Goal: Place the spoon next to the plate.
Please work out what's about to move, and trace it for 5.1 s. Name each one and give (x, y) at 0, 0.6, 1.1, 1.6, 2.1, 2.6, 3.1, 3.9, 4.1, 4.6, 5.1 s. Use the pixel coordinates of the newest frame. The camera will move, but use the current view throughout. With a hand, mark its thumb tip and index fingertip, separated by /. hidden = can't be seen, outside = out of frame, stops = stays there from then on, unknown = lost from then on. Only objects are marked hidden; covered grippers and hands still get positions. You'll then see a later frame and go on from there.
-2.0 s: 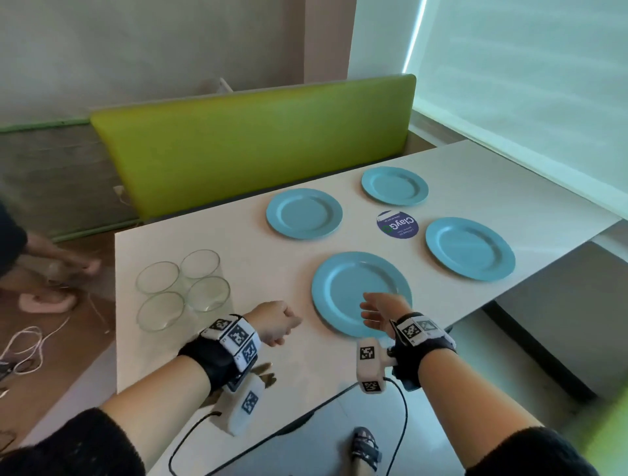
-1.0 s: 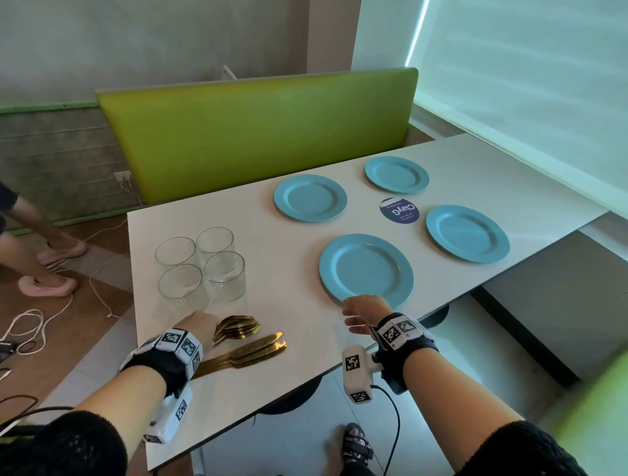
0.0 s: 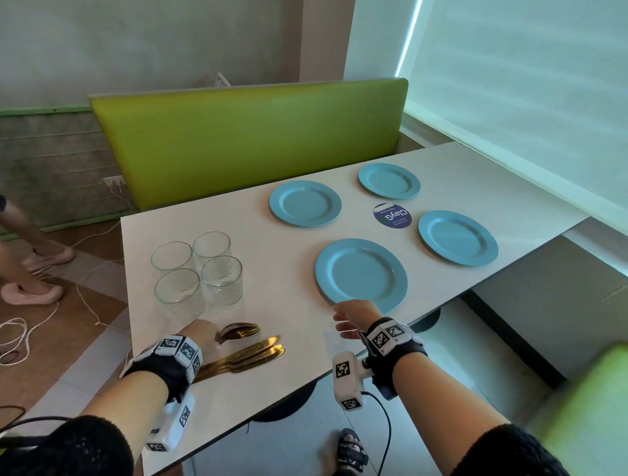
bunch of gold spoons and forks: (222, 336) (297, 270) (341, 251) (355, 230) (355, 228) (358, 224) (355, 224) (388, 221) (400, 216) (400, 199) (409, 199)
gold spoon: hidden hidden hidden (406, 249) (399, 262) (396, 259) (393, 259) (395, 268) stops
left hand: (221, 338)/(214, 336) (304, 268)/(305, 272) (350, 245)/(349, 246) (358, 226)/(360, 226) (359, 230)/(361, 224) (360, 230)/(364, 222) (359, 231)/(360, 222) (392, 223)/(394, 216) (404, 218)/(406, 212) (403, 199)/(406, 194) (411, 200)/(414, 193)
right hand: (337, 309)/(337, 312) (302, 285)/(302, 281) (346, 268)/(345, 262) (409, 258)/(407, 253) (406, 265)/(403, 264) (401, 260)/(402, 264) (399, 262)/(398, 262) (392, 230)/(389, 227) (403, 224)/(405, 220) (479, 216)/(475, 215) (488, 225)/(483, 227)

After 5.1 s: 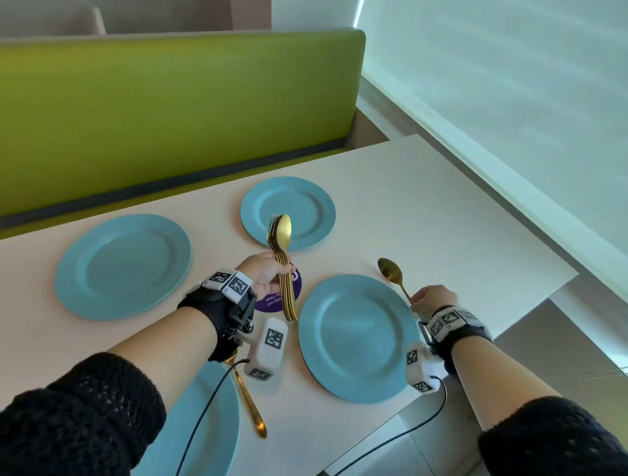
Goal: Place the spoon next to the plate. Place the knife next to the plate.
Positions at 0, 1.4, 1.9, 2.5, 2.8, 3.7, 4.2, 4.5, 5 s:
bunch of gold spoons and forks: (285, 268) (297, 289) (246, 322) (224, 321) (205, 255) (220, 224) (229, 225) (231, 224) (211, 242)
gold spoon: (406, 294) hidden (395, 283) stops
gold spoon: hidden hidden hidden (237, 310) (282, 243) (334, 195) (331, 195) (318, 182) (331, 198)
left hand: (289, 270)/(291, 262) (299, 293)/(304, 287) (256, 326)/(264, 330) (235, 326)/(242, 326) (215, 257)/(217, 254) (223, 229)/(226, 220) (230, 234)/(238, 222) (235, 234)/(241, 222) (221, 247)/(226, 245)
right hand: (417, 305)/(410, 304) (352, 275)/(348, 265) (262, 313)/(255, 312) (248, 318)/(243, 320) (291, 239)/(289, 242) (340, 199)/(342, 205) (336, 200)/(336, 205) (319, 182)/(317, 181) (225, 237)/(220, 237)

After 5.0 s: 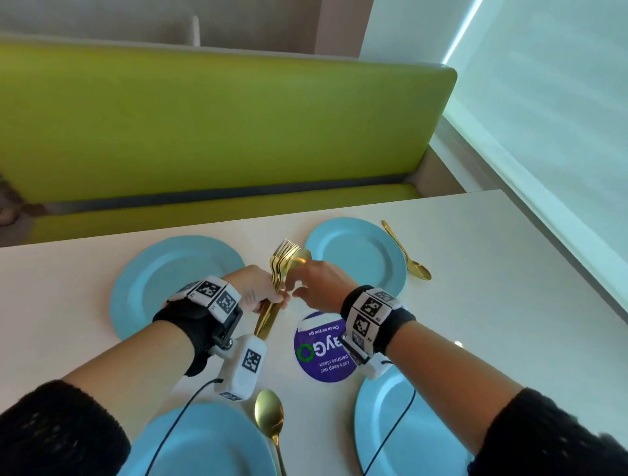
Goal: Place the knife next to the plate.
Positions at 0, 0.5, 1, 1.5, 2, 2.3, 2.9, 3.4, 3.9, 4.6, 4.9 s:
bunch of gold spoons and forks: (276, 291) (240, 313) (179, 289) (180, 280) (182, 278) (180, 279) (186, 281) (193, 281) (180, 269) (182, 273) (184, 276)
gold spoon: hidden (240, 339) (258, 291) (264, 275) (254, 277) stops
gold fork: hidden hidden hidden hidden hidden hidden hidden (207, 295) (298, 263) stops
left hand: (285, 298)/(290, 296) (240, 338)/(251, 333) (187, 296)/(190, 286) (192, 280)/(190, 276) (184, 284)/(191, 272) (181, 287)/(189, 273) (188, 291)/(194, 277) (203, 298)/(205, 290) (195, 247)/(193, 263) (202, 257)/(199, 268) (200, 267)/(198, 274)
right hand: (292, 289)/(285, 285) (251, 333)/(250, 323) (267, 289)/(263, 289) (266, 276)/(277, 281) (252, 277)/(260, 281) (259, 281)/(259, 283) (244, 256)/(247, 261) (211, 281)/(210, 283) (297, 261)/(304, 265) (302, 272)/(305, 274) (304, 269)/(310, 272)

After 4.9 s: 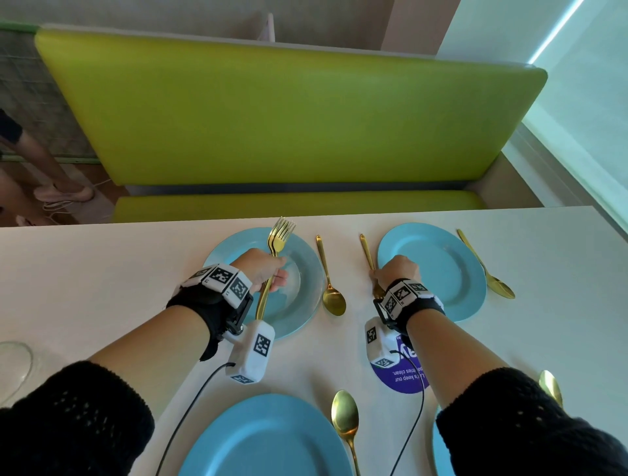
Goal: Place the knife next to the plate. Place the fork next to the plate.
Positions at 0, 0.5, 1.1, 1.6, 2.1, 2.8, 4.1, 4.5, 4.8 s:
bunch of gold spoons and forks: (270, 269) (284, 282) (198, 295) (141, 271) (150, 274) (142, 273) (318, 418) hidden hidden
gold fork: hidden (293, 285) (230, 315) (196, 306) (190, 309) (192, 288) stops
gold fork: hidden hidden hidden hidden hidden hidden (336, 434) outside outside
gold fork: hidden hidden hidden hidden hidden hidden hidden (336, 436) (323, 441)
left hand: (284, 261)/(284, 269) (290, 294)/(293, 286) (223, 286)/(215, 302) (159, 265)/(154, 275) (168, 269)/(165, 277) (160, 264)/(157, 273) (322, 427)/(334, 409) (342, 438)/(352, 427) (331, 442)/(342, 430)
right hand: (378, 273)/(387, 278) (314, 281)/(310, 273) (244, 311)/(241, 314) (196, 309)/(207, 310) (196, 312)/(204, 308) (191, 291)/(215, 284) (338, 413)/(333, 430) outside outside/(412, 475)

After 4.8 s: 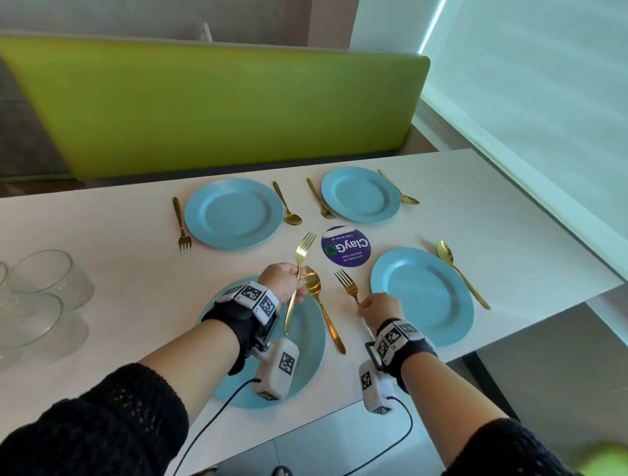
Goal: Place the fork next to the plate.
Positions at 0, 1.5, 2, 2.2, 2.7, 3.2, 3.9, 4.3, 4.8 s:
gold fork: (295, 283) (275, 305) (206, 350) (199, 367) (190, 361) (190, 349) (201, 343) (200, 336) (200, 336)
left hand: (301, 282)/(307, 273) (277, 295)/(280, 295) (180, 336)/(182, 344) (132, 343)/(123, 350) (100, 343)/(117, 334) (90, 354)/(108, 344) (86, 366)/(95, 365) (4, 454)/(16, 412) outside/(11, 416)
right hand: (364, 309)/(361, 311) (280, 310)/(288, 312) (184, 364)/(182, 376) (178, 383)/(177, 393) (164, 386)/(180, 379) (169, 368)/(192, 364) (176, 355)/(210, 353) (160, 369)/(189, 368) (136, 397)/(155, 397)

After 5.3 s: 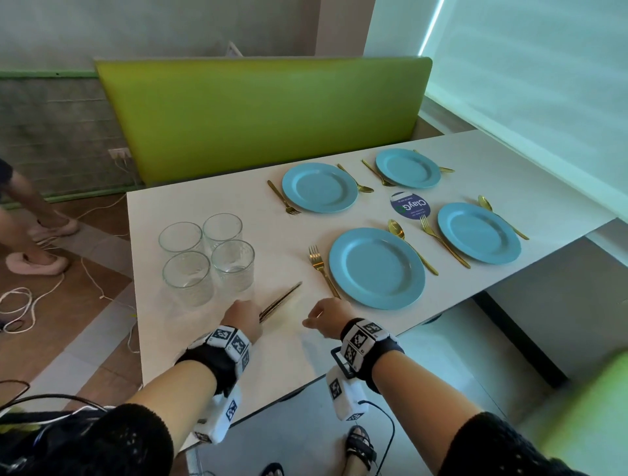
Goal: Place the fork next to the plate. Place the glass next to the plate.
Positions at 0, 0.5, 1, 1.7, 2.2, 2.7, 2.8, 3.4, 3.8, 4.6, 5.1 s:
bunch of gold knives: (265, 313) (284, 297) (270, 279) (275, 268) (277, 270) (278, 268) (280, 266) (365, 232) (401, 200) (423, 189) (407, 190)
gold knife: hidden hidden (309, 288) (316, 281) (317, 281) (327, 294) stops
gold knife: hidden hidden hidden hidden hidden hidden hidden hidden (417, 226) (425, 241) (429, 242)
left hand: (256, 324)/(255, 327) (289, 306)/(289, 305) (273, 290)/(281, 287) (274, 282)/(285, 277) (277, 288)/(288, 286) (278, 284)/(288, 280) (278, 282)/(289, 278) (356, 254)/(367, 244) (389, 227)/(396, 217) (405, 219)/(408, 210) (390, 219)/(395, 210)
right hand: (303, 320)/(310, 324) (287, 312)/(293, 310) (309, 299)/(308, 298) (329, 286)/(329, 289) (329, 286)/(329, 288) (339, 276)/(334, 279) (342, 270)/(339, 272) (360, 245)/(362, 252) (414, 231)/(414, 235) (437, 244)/(434, 247) (439, 246)/(436, 248)

